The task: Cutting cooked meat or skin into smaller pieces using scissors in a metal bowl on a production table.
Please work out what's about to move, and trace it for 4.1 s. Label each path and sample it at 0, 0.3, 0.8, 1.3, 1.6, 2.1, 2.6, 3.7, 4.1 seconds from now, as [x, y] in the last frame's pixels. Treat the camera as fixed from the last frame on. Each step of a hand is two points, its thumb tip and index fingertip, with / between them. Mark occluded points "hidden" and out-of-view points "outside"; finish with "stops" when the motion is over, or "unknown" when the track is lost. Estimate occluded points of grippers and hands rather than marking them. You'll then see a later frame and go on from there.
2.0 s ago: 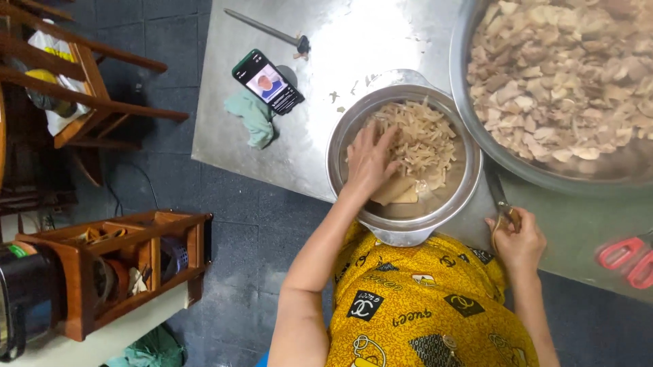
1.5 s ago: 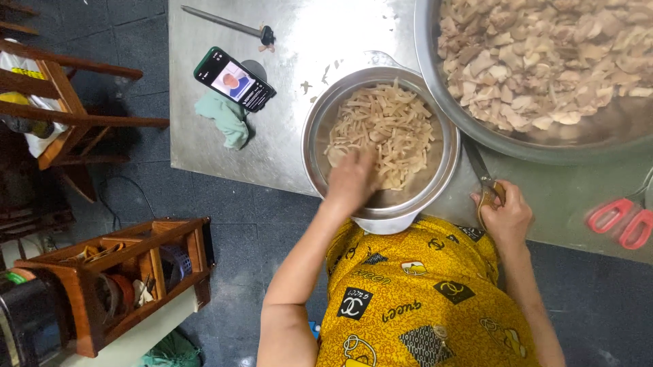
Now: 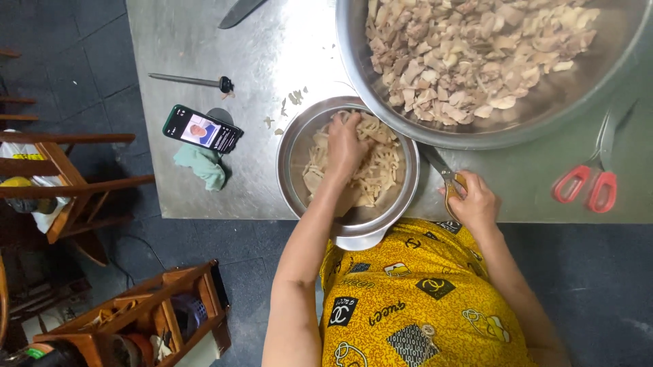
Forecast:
gold-handled scissors: [448, 176] [448, 176] [447, 175] [444, 178] [442, 181] [442, 183] [465, 214] [403, 197] [406, 202]
flat tan piece of cooked skin: hidden [356, 130] [418, 82] [529, 68] [518, 90] [528, 85] [503, 4] [364, 197] [364, 196]
handful of cooked skin strips: [354, 127] [342, 140] [393, 94] [448, 73] [448, 73] [448, 73] hidden hidden hidden
left hand: [374, 145]/[362, 124] [353, 151]/[351, 132] [414, 110]/[407, 78] [453, 63]/[427, 5] [516, 73]/[517, 84] [511, 102]/[515, 87] [511, 25]/outside [371, 186]/[376, 185] [366, 188]/[370, 193]
right hand: [450, 195]/[460, 172] [453, 196]/[459, 172] [451, 195]/[458, 172] [437, 190]/[454, 176] [435, 190]/[453, 177] [445, 203]/[449, 181] [453, 230]/[473, 213] [397, 249]/[407, 189] [397, 231]/[406, 198]

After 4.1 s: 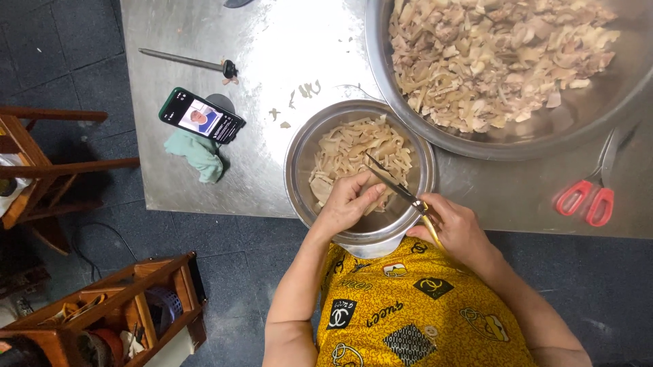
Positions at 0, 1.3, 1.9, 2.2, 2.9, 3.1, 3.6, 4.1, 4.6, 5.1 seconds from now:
gold-handled scissors: [418, 205] [418, 195] [416, 191] [414, 189] [411, 182] [400, 180] [374, 170] [330, 109] [362, 165] [391, 186]
flat tan piece of cooked skin: [377, 197] [371, 193] [379, 199] [379, 200] [377, 196] [351, 196] [344, 195] [313, 168] [322, 180] [354, 196]
small pale skin trimming: hidden hidden hidden hidden [379, 172] [355, 172] [347, 168] [303, 96] [261, 95] [261, 95]
left hand: [382, 189]/[385, 194] [377, 180]/[368, 167] [387, 192]/[379, 186] [382, 197]/[372, 200] [381, 193]/[369, 201] [362, 189]/[349, 198] [348, 192]/[343, 188] [319, 166]/[315, 154] [314, 163]/[305, 151] [352, 171]/[352, 168]
right hand: [407, 233]/[418, 200] [400, 227]/[428, 185] [400, 216]/[427, 180] [399, 216]/[427, 176] [394, 209]/[424, 170] [386, 209]/[415, 167] [364, 198]/[390, 159] [330, 145]/[351, 103] [355, 213]/[364, 160] [382, 219]/[390, 177]

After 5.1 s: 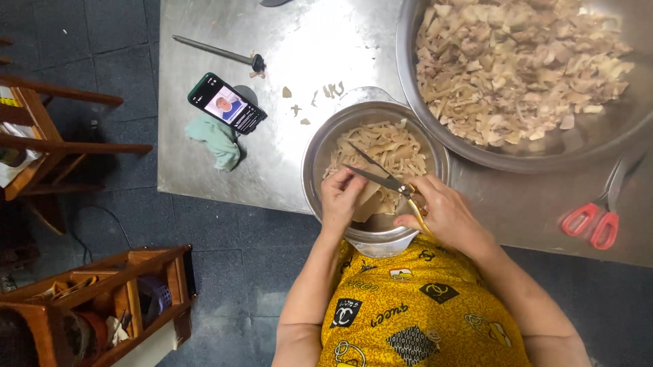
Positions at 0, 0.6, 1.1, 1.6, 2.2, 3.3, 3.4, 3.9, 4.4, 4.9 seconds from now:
gold-handled scissors: [405, 190] [415, 198] [417, 203] [418, 208] [418, 205] [422, 204] [421, 205] stops
flat tan piece of cooked skin: [367, 197] [375, 187] [376, 192] [381, 193] [377, 192] [374, 195] [376, 193] [381, 192] [373, 195] [381, 192]
left hand: [369, 171]/[368, 169] [376, 170]/[379, 166] [380, 179]/[380, 180] [380, 177]/[384, 178] [377, 177]/[376, 173] [372, 170]/[374, 167] [377, 174]/[379, 170] [382, 178]/[385, 182] [378, 174]/[378, 170] [385, 177]/[386, 176]
right hand: [394, 221]/[404, 181] [401, 224]/[414, 204] [403, 238]/[419, 197] [405, 232]/[416, 209] [403, 237]/[419, 198] [407, 244]/[423, 202] [405, 244]/[421, 200] [409, 236]/[419, 217] [411, 245]/[424, 205] [410, 234]/[422, 215]

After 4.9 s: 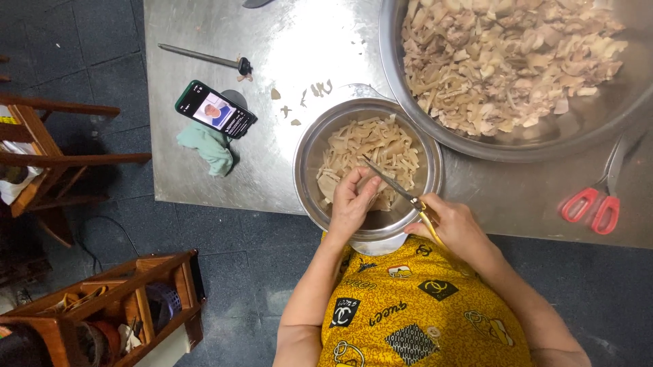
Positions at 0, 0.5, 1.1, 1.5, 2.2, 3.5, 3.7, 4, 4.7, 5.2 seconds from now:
left hand: [378, 174]/[379, 173] [365, 169]/[364, 166] [377, 175]/[377, 179] [361, 171]/[358, 165] [375, 171]/[375, 169] [372, 176]/[370, 170] [368, 175]/[365, 165] [375, 177]/[370, 166] stops

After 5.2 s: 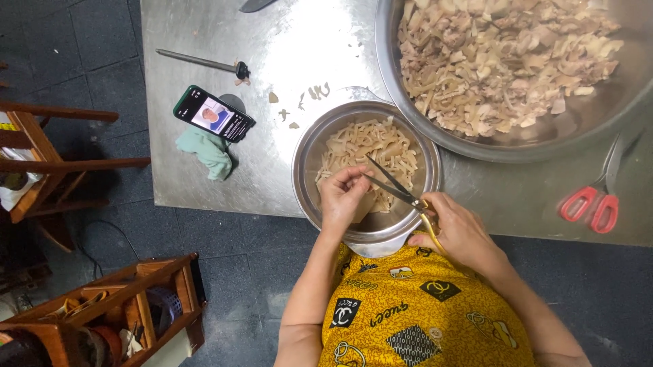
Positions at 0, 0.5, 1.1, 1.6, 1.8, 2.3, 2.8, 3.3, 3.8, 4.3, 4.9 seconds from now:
left hand: [373, 176]/[370, 165] [371, 178]/[370, 171] [364, 178]/[362, 166] [371, 181]/[372, 176] [368, 183]/[369, 175] [359, 168]/[355, 159] [380, 187]/[377, 176] [373, 184]/[371, 177] [368, 173]/[366, 164] [376, 178]/[377, 173] [369, 171]/[368, 162]
right hand: [405, 239]/[420, 200] [407, 234]/[418, 213] [405, 239]/[419, 197] [404, 233]/[414, 212] [406, 232]/[417, 216] [410, 238]/[424, 200] [403, 237]/[419, 198] [407, 231]/[420, 209] [407, 237]/[424, 199] [404, 229]/[419, 205] [406, 231]/[420, 203]

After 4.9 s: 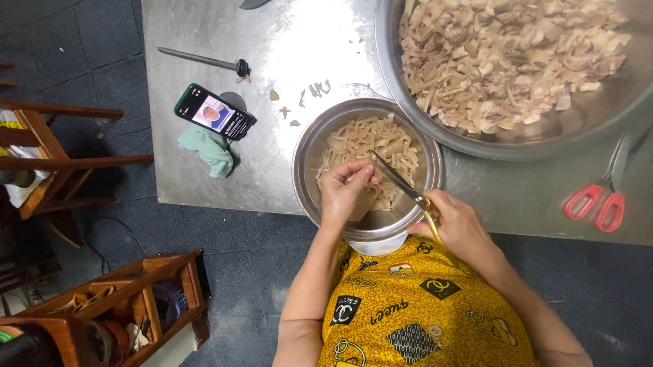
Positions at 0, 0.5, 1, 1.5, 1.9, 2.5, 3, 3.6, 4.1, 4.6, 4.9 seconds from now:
gold-handled scissors: [422, 202] [421, 195] [421, 201] [436, 195] [450, 193] [442, 196] [428, 204] [427, 216] [426, 215] [423, 212] [426, 208]
large curled sheet of cooked skin: hidden hidden hidden hidden hidden [370, 150] [357, 148] [376, 157] [400, 162] [400, 169] [400, 157]
left hand: [371, 168]/[369, 159] [377, 169]/[381, 165] [372, 169]/[376, 167] [336, 160]/[330, 132] [362, 157]/[354, 146] [355, 160]/[348, 159] [336, 155]/[340, 155] [373, 173]/[365, 171] [396, 194]/[385, 193] [382, 179]/[384, 178] [386, 186]/[385, 186]
right hand: [409, 227]/[423, 200] [406, 220]/[425, 191] [409, 224]/[424, 200] [426, 223]/[437, 194] [434, 207]/[446, 188] [428, 218]/[444, 194] [417, 232]/[430, 199] [424, 245]/[429, 217] [426, 229]/[420, 217] [435, 227]/[412, 219] [435, 222]/[416, 218]

